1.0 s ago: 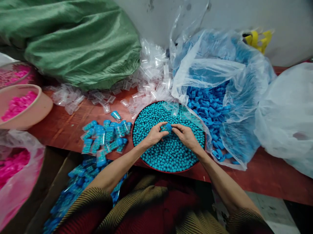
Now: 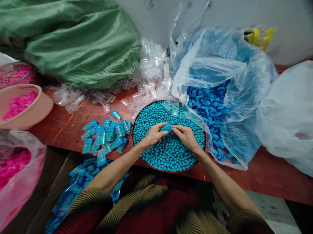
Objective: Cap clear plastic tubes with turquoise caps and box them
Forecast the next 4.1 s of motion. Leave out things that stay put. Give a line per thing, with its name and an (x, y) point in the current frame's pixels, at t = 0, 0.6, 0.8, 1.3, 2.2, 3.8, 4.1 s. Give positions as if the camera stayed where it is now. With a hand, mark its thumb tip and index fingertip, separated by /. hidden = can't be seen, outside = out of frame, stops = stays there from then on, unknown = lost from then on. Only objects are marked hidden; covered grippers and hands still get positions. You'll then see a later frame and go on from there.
clear plastic tube: hidden hidden hidden hidden (173, 113) (175, 125) (173, 124)
turquoise cap: hidden hidden hidden hidden hidden (192, 112) (185, 117)
left hand: (168, 133)/(169, 123) (169, 131)/(168, 126) (168, 134)/(168, 128) (170, 133)/(170, 127) (170, 118)/(172, 116) (181, 127)/(178, 127) (179, 126)/(176, 126)
right hand: (172, 128)/(168, 129) (172, 132)/(167, 129) (173, 130)/(171, 126) (160, 144)/(165, 124) (195, 118)/(191, 115) (189, 115)/(189, 109) (183, 121)/(181, 115)

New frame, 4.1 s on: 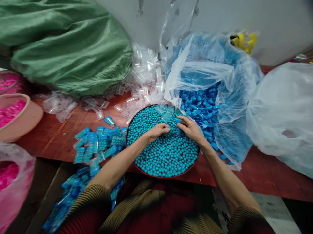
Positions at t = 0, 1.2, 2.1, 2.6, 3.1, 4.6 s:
clear plastic tube: (166, 129) (160, 134) (162, 137) (162, 137) (153, 138) (117, 133)
turquoise cap: (178, 121) (162, 130) (162, 131) (163, 131) (152, 131) (118, 128)
left hand: (173, 130)/(170, 130) (165, 131)/(164, 127) (164, 134)/(164, 125) (165, 135)/(164, 126) (151, 134)/(153, 128) (175, 128)/(175, 128)
right hand: (177, 125)/(174, 119) (167, 132)/(164, 129) (156, 144)/(162, 125) (156, 144)/(162, 126) (151, 146)/(155, 129) (189, 109)/(190, 105)

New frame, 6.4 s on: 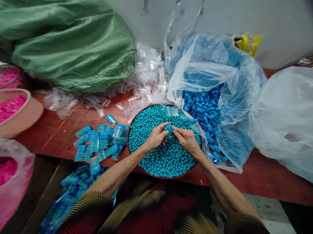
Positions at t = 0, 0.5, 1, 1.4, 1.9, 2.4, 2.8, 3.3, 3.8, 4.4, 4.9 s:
clear plastic tube: (167, 131) (165, 134) (165, 138) (160, 140) hidden hidden hidden hidden hidden hidden hidden
turquoise cap: (169, 128) (170, 134) (166, 131) (159, 133) hidden hidden hidden hidden hidden hidden hidden
clear plastic tube: hidden hidden hidden hidden (172, 111) (172, 119) (168, 124) (163, 127) (172, 128) (177, 127) (174, 128)
turquoise cap: (193, 121) (193, 121) (193, 121) (193, 121) hidden hidden hidden hidden (179, 127) (184, 126) (181, 126)
left hand: (169, 132)/(171, 123) (167, 137)/(169, 129) (168, 135)/(168, 127) (162, 136)/(162, 132) (149, 125)/(152, 123) (173, 128)/(175, 129) (173, 129)/(170, 126) (165, 135)/(166, 134) (175, 132)/(175, 130) (181, 131)/(180, 132) (180, 128)/(177, 127)
right hand: (173, 132)/(168, 129) (172, 132)/(170, 125) (160, 143)/(164, 126) (154, 147)/(158, 129) (185, 124)/(185, 124) (183, 130)/(183, 130) (184, 133)/(183, 134) (184, 134)/(184, 134) (179, 130)/(179, 126) (186, 128)/(183, 124) (181, 129)/(179, 126)

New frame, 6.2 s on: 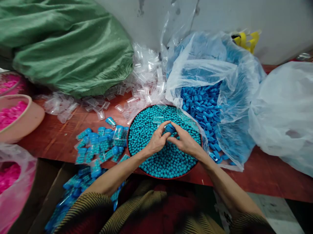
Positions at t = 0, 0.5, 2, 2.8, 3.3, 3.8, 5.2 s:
clear plastic tube: (169, 132) (165, 139) hidden hidden hidden hidden hidden
turquoise cap: (170, 128) (165, 132) hidden hidden hidden hidden hidden
clear plastic tube: hidden hidden (178, 125) (179, 125) (176, 126) (172, 128) (169, 133)
turquoise cap: hidden hidden (193, 109) (187, 123) (182, 122) (175, 124) (174, 134)
left hand: (170, 134)/(171, 122) (167, 134)/(167, 130) (179, 127)/(178, 129) (183, 127)/(181, 127) (182, 126)/(180, 125) (175, 127)/(175, 120) (170, 134)/(169, 129)
right hand: (167, 138)/(167, 123) (157, 145)/(162, 127) (191, 109)/(192, 109) (187, 126)/(184, 122) (183, 124)/(180, 121) (179, 126)/(173, 124) (176, 130)/(174, 124)

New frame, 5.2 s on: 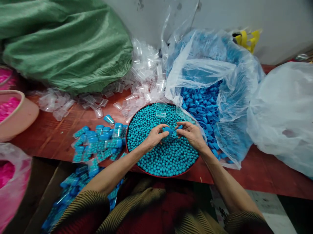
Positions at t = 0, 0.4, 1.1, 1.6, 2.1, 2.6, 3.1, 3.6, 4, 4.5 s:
clear plastic tube: (168, 132) (166, 134) (164, 136) (164, 137) (159, 140) hidden hidden hidden hidden hidden
turquoise cap: (174, 133) (166, 128) (166, 131) (164, 131) (158, 134) hidden hidden hidden hidden hidden
clear plastic tube: (160, 114) (160, 114) (160, 114) (160, 114) (160, 114) (160, 114) (161, 117) (175, 123) (175, 124) (172, 125)
turquoise cap: hidden hidden hidden hidden hidden hidden (184, 103) (194, 111) (192, 119) (187, 120)
left hand: (169, 133)/(169, 128) (168, 132)/(168, 123) (166, 134)/(166, 130) (166, 134)/(167, 128) (160, 135)/(160, 132) (137, 122)/(137, 118) (164, 124)/(162, 124) (177, 128)/(176, 129) (183, 125)/(181, 125) (178, 126)/(176, 124)
right hand: (175, 130)/(174, 123) (162, 142)/(166, 122) (163, 139)/(163, 127) (161, 144)/(162, 128) (154, 148)/(156, 130) (170, 128)/(167, 126) (183, 105)/(183, 102) (192, 112)/(189, 110) (190, 122)/(187, 121) (187, 123)/(184, 120)

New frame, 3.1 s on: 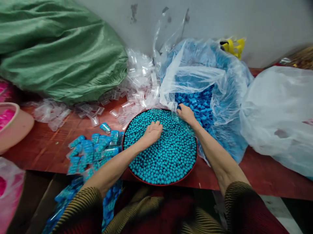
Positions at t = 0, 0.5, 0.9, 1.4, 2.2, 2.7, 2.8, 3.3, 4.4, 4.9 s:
clear plastic tube: (157, 123) (171, 128) (170, 129) (167, 131) (161, 134) (161, 136) (161, 137) (160, 140) (159, 145) (155, 144)
turquoise cap: (179, 107) (189, 115) (187, 123) (183, 125) (166, 129) (165, 133) (165, 134) (163, 136) (159, 138) (160, 136)
left hand: (160, 130)/(159, 130) (174, 133)/(172, 133) (178, 130)/(177, 130) (173, 131)/(172, 129) (167, 132)/(166, 126) (166, 135)/(165, 128) (166, 136)/(165, 128) (165, 139)/(165, 133) (164, 139)/(163, 136) (159, 136)/(160, 131)
right hand: (178, 110)/(178, 106) (187, 117)/(184, 115) (186, 127)/(182, 126) (182, 128)/(180, 124) (173, 132)/(168, 128) (170, 136)/(166, 134) (170, 136)/(166, 135) (168, 141)/(165, 141) (153, 149)/(157, 133) (156, 155)/(162, 127)

